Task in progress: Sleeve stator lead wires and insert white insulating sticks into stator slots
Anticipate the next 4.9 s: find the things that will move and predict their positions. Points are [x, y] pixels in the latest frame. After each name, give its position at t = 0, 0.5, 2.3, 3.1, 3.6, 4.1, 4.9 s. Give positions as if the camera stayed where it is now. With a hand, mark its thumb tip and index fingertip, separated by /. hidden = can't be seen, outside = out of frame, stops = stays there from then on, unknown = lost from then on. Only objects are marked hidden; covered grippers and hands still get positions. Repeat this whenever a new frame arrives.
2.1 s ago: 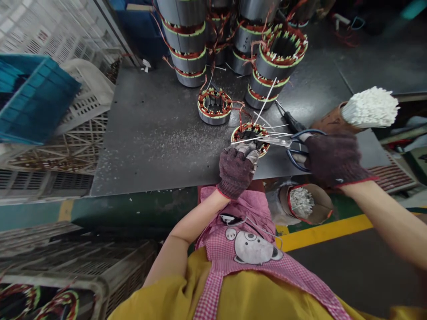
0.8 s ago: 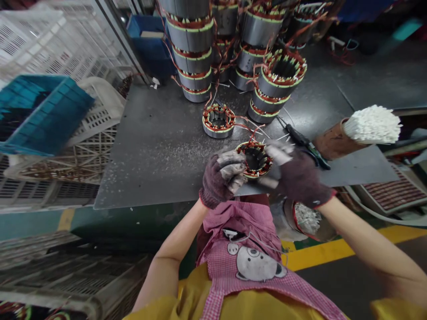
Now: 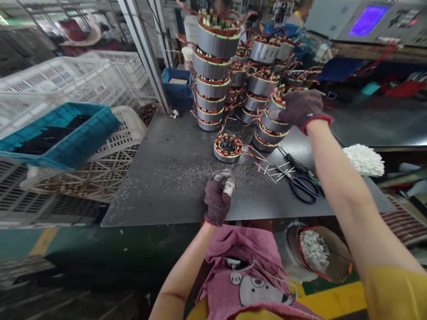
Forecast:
copper-wound stator: [280, 107] [289, 105] stops
copper-wound stator: [228, 148] [228, 148] [263, 190] [263, 187] [255, 181] stops
right hand: [267, 105]/[283, 110] [257, 164]/[253, 153] [268, 201]/[262, 179] [257, 202]/[259, 202] [300, 175]/[300, 166] [378, 171]/[361, 166] [295, 243]/[289, 243]

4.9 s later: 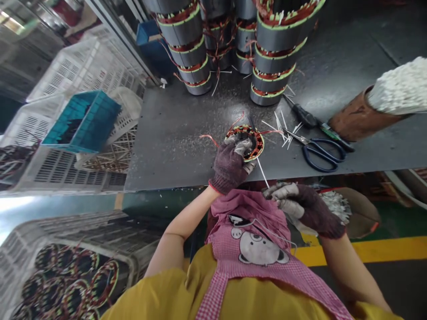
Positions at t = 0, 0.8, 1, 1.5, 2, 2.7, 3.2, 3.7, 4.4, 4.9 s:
thin white stick: [263, 173] [254, 150] [258, 156] [260, 160] [265, 155] [273, 144] [307, 135] [309, 128] [302, 130] [300, 123]
left hand: [251, 161]/[248, 145] [252, 154]/[246, 142] [256, 153]/[253, 151] [256, 156]/[253, 155] [259, 155]/[255, 153] [262, 158]/[253, 142] [248, 158]/[255, 159] [256, 166]/[256, 159] [258, 160]/[256, 157] [254, 159]/[252, 153]
right hand: [277, 202]/[271, 202] [261, 164]/[259, 165] [261, 163]/[260, 163] [257, 158]/[259, 163] unknown

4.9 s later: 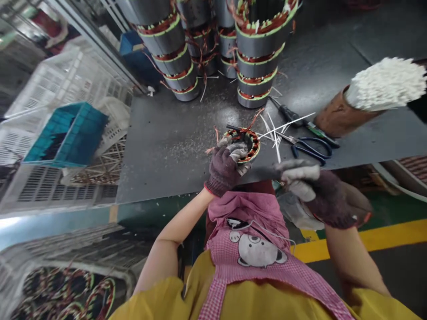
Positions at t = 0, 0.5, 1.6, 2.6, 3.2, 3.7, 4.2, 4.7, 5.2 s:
thin white stick: [287, 124] [288, 126] [288, 127] [290, 128] [288, 137] [262, 112] [254, 107] stops
thin white stick: [278, 151] [250, 158] [254, 162] [254, 159] [240, 141] [234, 141] [232, 143] [237, 142] [237, 142]
thin white stick: hidden hidden hidden hidden hidden hidden [400, 111] [258, 179] [255, 169]
left hand: [246, 162]/[243, 156] [245, 162]/[243, 159] [253, 158]/[249, 158] [254, 159]/[250, 159] [237, 166]/[239, 155] [246, 165]/[245, 157] stops
right hand: [291, 181]/[285, 182] [265, 186]/[262, 186] [255, 166]/[256, 170] [270, 150]/[275, 161] [273, 152]/[273, 154] [334, 127]/[336, 120] [412, 113]/[375, 112] [275, 210]/[273, 209] [267, 194]/[266, 193]

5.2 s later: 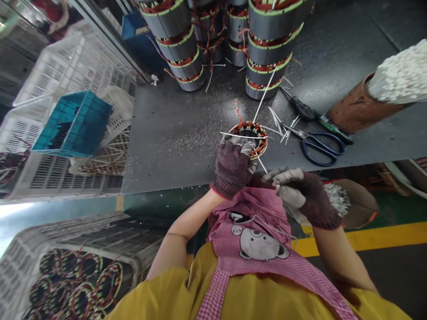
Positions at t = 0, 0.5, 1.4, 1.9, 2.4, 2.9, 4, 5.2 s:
blue-handled scissors: [314, 144] [314, 144] [314, 144] [314, 144] [314, 144] [314, 144] [323, 139] hidden
thin white stick: [264, 96] [264, 98] [264, 96] [265, 95] [263, 97] [265, 98] [257, 89] [271, 98]
thin white stick: [262, 164] [258, 146] [261, 158] [259, 162] [272, 150] [260, 142] hidden hidden
left hand: [254, 160]/[255, 144] [253, 156]/[252, 142] [259, 153]/[255, 155] [257, 158]/[257, 155] [259, 155]/[257, 155] [255, 157]/[256, 147] [262, 151]/[259, 134] [253, 161]/[251, 157]
right hand: [274, 191]/[273, 189] [264, 164]/[265, 164] [263, 161]/[261, 165] [260, 161]/[259, 165] [281, 150]/[277, 148] [259, 157]/[259, 165] [315, 155]/[321, 147] unknown

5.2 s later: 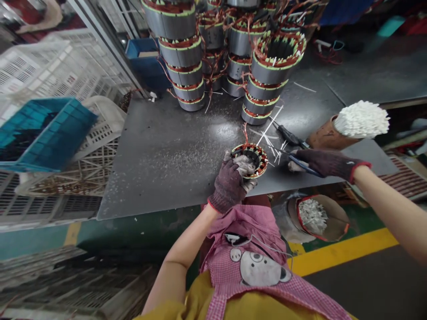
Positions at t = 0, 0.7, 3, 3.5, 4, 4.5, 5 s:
blue-handled scissors: hidden [288, 163] [292, 152] stops
copper-wound stator: [249, 162] [248, 164] [242, 127] stops

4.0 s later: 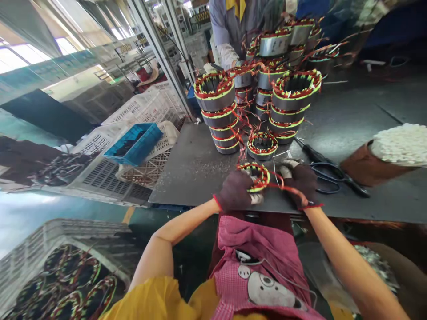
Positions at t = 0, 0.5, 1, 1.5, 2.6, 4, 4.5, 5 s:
copper-wound stator: hidden [262, 179] [261, 180] [264, 176] [266, 173] stops
thin white stick: hidden hidden hidden hidden [282, 202] [280, 188] [286, 184] [294, 178]
right hand: [282, 168]/[279, 163] [280, 187]/[273, 176] [261, 198]/[261, 196] [418, 166]/[422, 166] [293, 239]/[288, 238] [280, 190]/[280, 195] unknown

